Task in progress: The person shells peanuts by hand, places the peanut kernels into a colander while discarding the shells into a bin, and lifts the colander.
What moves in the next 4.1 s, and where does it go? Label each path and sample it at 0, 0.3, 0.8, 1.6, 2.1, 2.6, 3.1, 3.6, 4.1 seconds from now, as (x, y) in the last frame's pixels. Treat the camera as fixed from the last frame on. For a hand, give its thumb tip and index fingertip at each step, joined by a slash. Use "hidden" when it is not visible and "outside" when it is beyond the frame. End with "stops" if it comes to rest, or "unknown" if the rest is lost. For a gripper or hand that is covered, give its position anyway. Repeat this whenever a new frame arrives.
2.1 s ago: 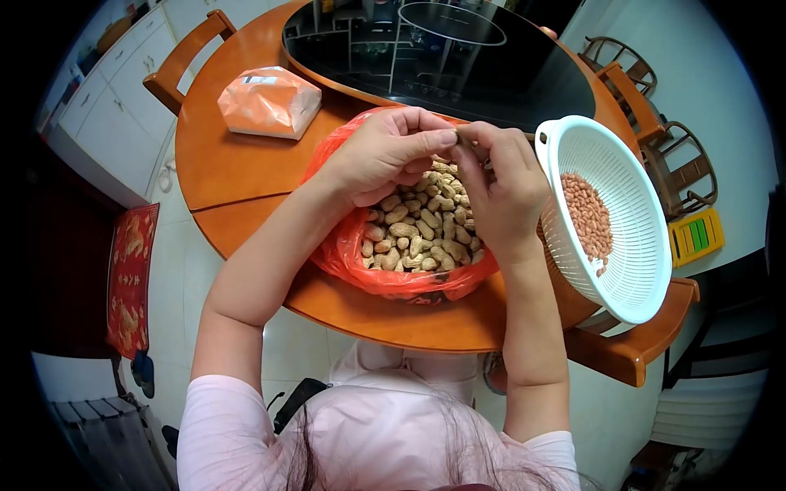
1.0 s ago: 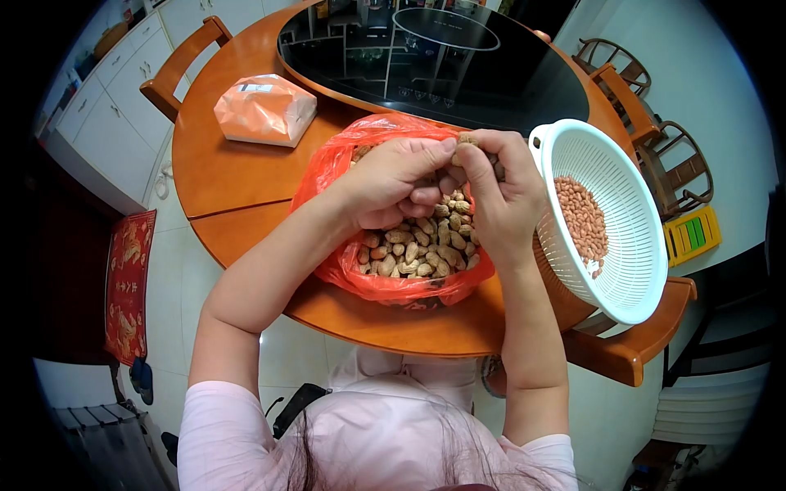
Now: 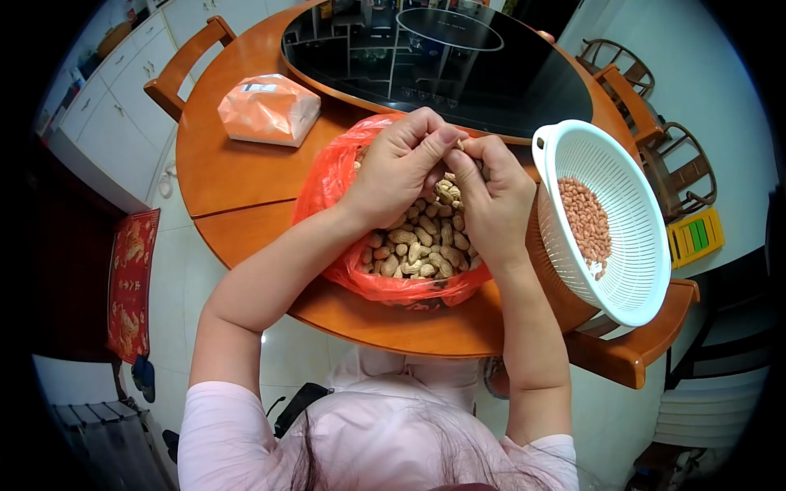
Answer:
left hand: (450, 127)/(462, 142) (426, 106)/(438, 124) (423, 105)/(445, 130) (441, 131)/(445, 134) (624, 155)/(612, 151) (413, 74)/(436, 88) (426, 111)/(438, 113) (423, 116)/(433, 117) (439, 140)/(438, 137)
right hand: (452, 154)/(461, 155) (463, 145)/(458, 141) (483, 133)/(454, 138) (486, 136)/(470, 146) (470, 152)/(466, 161) (477, 145)/(475, 164) (446, 188)/(446, 178) (445, 183)/(446, 172) (464, 152)/(465, 142)

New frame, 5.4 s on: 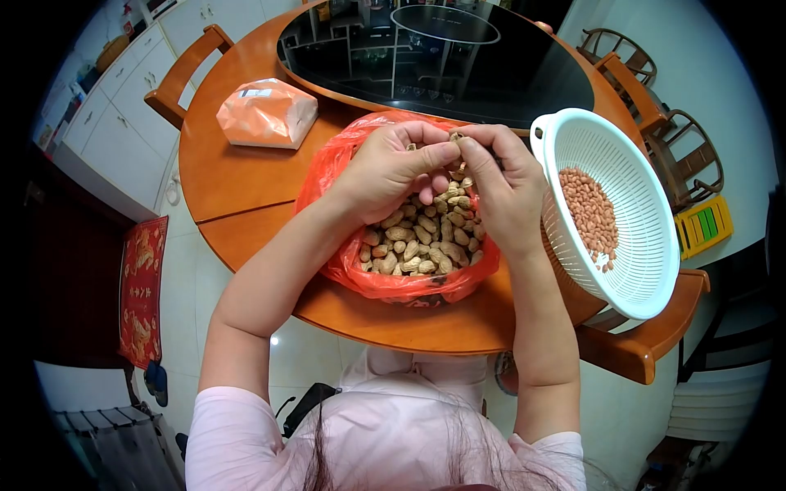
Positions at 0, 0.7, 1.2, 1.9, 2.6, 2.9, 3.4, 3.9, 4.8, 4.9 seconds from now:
left hand: (452, 144)/(453, 147) (440, 131)/(451, 142) (431, 127)/(444, 135) (427, 132)/(453, 132) (441, 135)/(450, 145) (439, 136)/(449, 154) (391, 87)/(452, 138) (414, 96)/(460, 136) (441, 169)/(436, 158) (437, 181)/(434, 170)
right hand: (468, 144)/(462, 138) (470, 134)/(458, 130) (476, 129)/(461, 125) (473, 131)/(458, 124) (453, 143)/(459, 122) (449, 149)/(452, 137) (485, 137)/(479, 126) (430, 170)/(439, 162) (635, 153)/(639, 143) (612, 141)/(602, 131)

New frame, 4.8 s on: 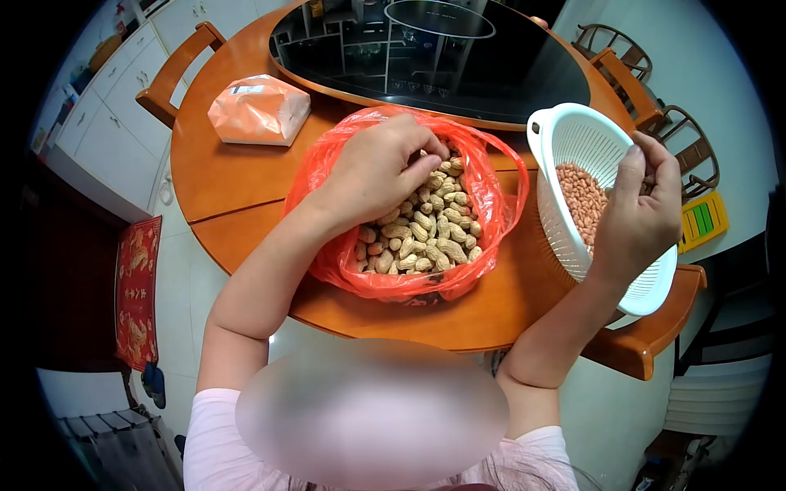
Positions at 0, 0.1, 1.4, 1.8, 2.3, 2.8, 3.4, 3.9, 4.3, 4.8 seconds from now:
peanut in its shell: hidden hidden (444, 129) (460, 136) (452, 125) (454, 132) (446, 126) (439, 135) (435, 138) (452, 134)
left hand: (438, 165)/(432, 154) (433, 177)/(430, 166) (429, 116)/(435, 140) (444, 135)/(447, 161) (444, 136)/(439, 126) (447, 140)/(449, 120) (436, 126)/(439, 119) (430, 137)/(435, 131) (425, 140)/(428, 134) (436, 136)/(443, 129)
right hand: (635, 150)/(640, 140) (614, 138)/(603, 127) (445, 147)/(451, 126) (461, 142)/(462, 145) (480, 120)/(460, 128) (472, 125)/(459, 138) (460, 135)/(449, 144) (444, 144)/(453, 148) (443, 146)/(451, 159) (474, 125)/(453, 146)

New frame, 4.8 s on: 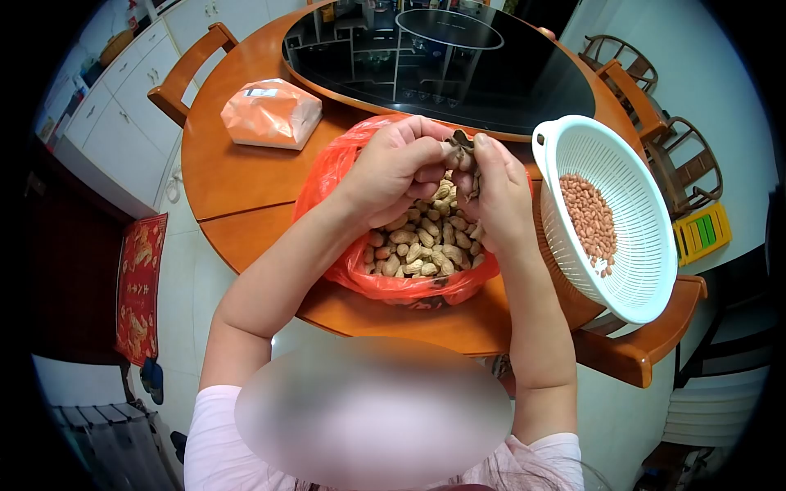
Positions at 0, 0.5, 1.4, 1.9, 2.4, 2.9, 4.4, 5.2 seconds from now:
peanut in its shell: (461, 144) (446, 133) hidden hidden hidden hidden hidden hidden
handful of empty peanut shells: hidden hidden (388, 137) (386, 132) (404, 165) hidden hidden (420, 164)
left hand: (445, 145)/(452, 139) (437, 117)/(445, 137) (397, 95)/(409, 98) (395, 93)/(407, 97) (436, 123)/(445, 130) (440, 128)/(447, 138) (448, 130)/(446, 146) (437, 124)/(438, 137)
right hand: (481, 136)/(460, 156) (462, 145)/(457, 164) (406, 231)/(417, 218) (411, 203)/(417, 191) (460, 150)/(454, 129) (456, 158)/(458, 135) (455, 157)/(469, 165) (487, 132)/(462, 143)

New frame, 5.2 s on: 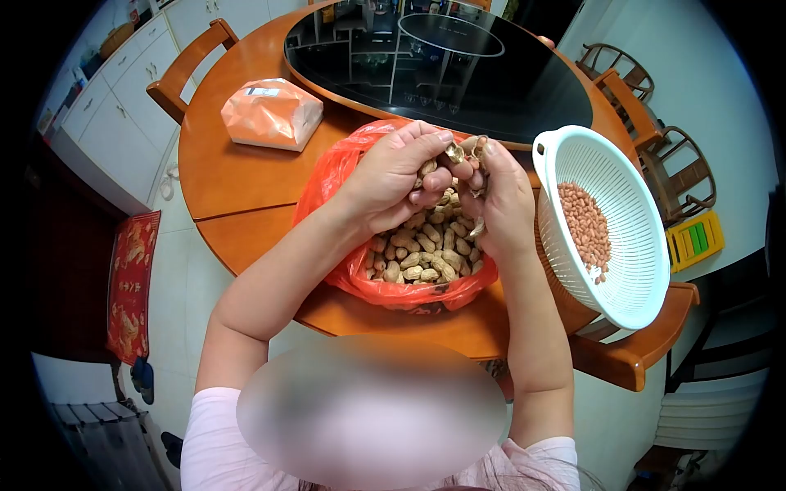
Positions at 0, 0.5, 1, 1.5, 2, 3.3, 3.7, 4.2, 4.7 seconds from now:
peanut in its shell: (464, 151) (463, 133) hidden hidden hidden hidden hidden hidden hidden
handful of empty peanut shells: (425, 171) (431, 158) (497, 196) (552, 259) (527, 407) hidden hidden hidden hidden
left hand: (443, 131)/(443, 144) (437, 106)/(443, 129) (530, 145)/(522, 166) (583, 210)/(584, 230) (549, 386)/(546, 394) (546, 407)/(546, 388) (409, 208)/(416, 176) (371, 148)/(392, 127) (402, 135)/(420, 131)
right hand: (491, 141)/(466, 151) (492, 133)/(476, 145) (618, 195)/(620, 205) (666, 210)/(646, 199) (556, 398)/(550, 400) (534, 381)/(532, 380) (468, 217)/(463, 198) (418, 177)/(424, 144) (426, 206)/(418, 169)

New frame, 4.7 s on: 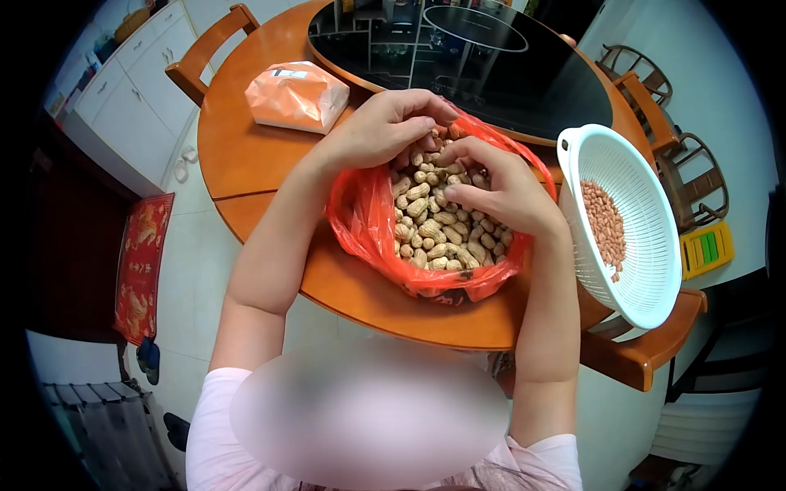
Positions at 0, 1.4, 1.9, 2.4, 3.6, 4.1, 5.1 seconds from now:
left hand: (434, 122)/(451, 119) (465, 148)/(469, 123) (458, 117)/(471, 122) (463, 119)/(479, 125) (464, 123)/(481, 123) (462, 124)/(486, 124) (633, 171)/(647, 144)
right hand: (454, 193)/(448, 156) (470, 151)/(479, 134) (479, 140)/(486, 124) (477, 140)/(481, 124) (498, 126)/(487, 121) (494, 131)/(493, 117) (482, 145)/(492, 139)

